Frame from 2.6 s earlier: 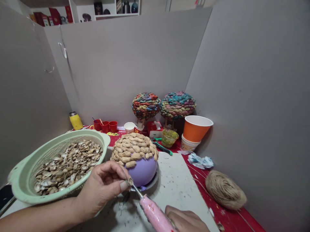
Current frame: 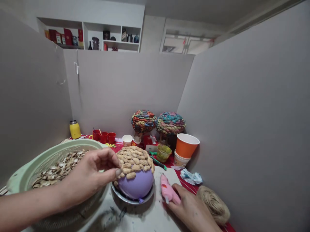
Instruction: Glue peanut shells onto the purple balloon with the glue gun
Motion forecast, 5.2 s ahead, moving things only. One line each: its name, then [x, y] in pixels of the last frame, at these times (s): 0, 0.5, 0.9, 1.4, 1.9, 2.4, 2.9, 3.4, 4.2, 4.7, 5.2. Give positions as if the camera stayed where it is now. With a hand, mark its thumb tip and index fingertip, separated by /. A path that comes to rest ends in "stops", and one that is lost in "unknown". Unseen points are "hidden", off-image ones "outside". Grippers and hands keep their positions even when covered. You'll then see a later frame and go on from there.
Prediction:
pink glue gun: [169, 192] [162, 200] stops
peanut shell: [119, 173] [133, 175] [132, 175] [132, 176] [133, 176] [131, 179] stops
left hand: [123, 174]/[120, 170] [133, 172]/[136, 170] [133, 171]/[135, 171] [131, 167]/[133, 171] [128, 168]/[130, 172] [121, 157]/[128, 155] [127, 164]/[132, 147] [129, 167]/[134, 149] [128, 161]/[131, 145] unknown
right hand: [172, 197]/[172, 198] [161, 166]/[159, 160] [146, 154]/[141, 150] [144, 158]/[141, 151] [141, 163]/[143, 146] [138, 167]/[139, 147] [139, 165]/[141, 147] [140, 164]/[140, 149] [142, 164]/[143, 148] unknown

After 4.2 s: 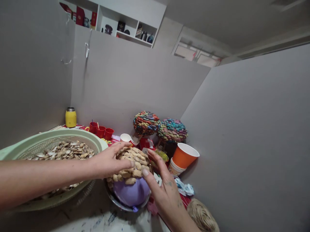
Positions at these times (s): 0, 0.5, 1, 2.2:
pink glue gun: [153, 208] [153, 208] [153, 208] outside
purple balloon with peanut shells: [131, 177] [131, 177] [131, 177] [124, 191]
shallow metal bowl: [126, 206] [126, 206] [126, 206] [115, 228]

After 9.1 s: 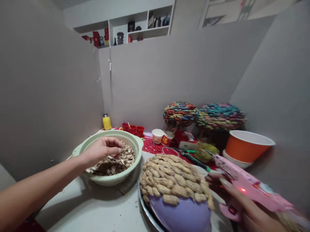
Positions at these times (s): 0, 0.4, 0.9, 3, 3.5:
pink glue gun: [248, 187] [309, 214] outside outside outside
peanut shell: [121, 150] [163, 182] [181, 171] hidden [151, 202]
left hand: [124, 151]/[123, 149] [165, 183]/[161, 178] [182, 177]/[180, 169] outside [145, 205]/[154, 204]
right hand: [216, 181]/[210, 177] [253, 194]/[241, 196] [262, 214]/[249, 216] outside/[254, 228] [278, 187]/[281, 192]

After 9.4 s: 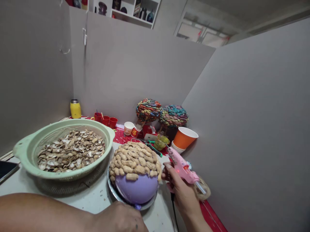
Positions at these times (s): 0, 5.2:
purple balloon with peanut shells: [136, 173] [136, 163]
left hand: outside [123, 148]/[120, 143]
right hand: [165, 165]/[164, 165] [174, 166]/[167, 159]

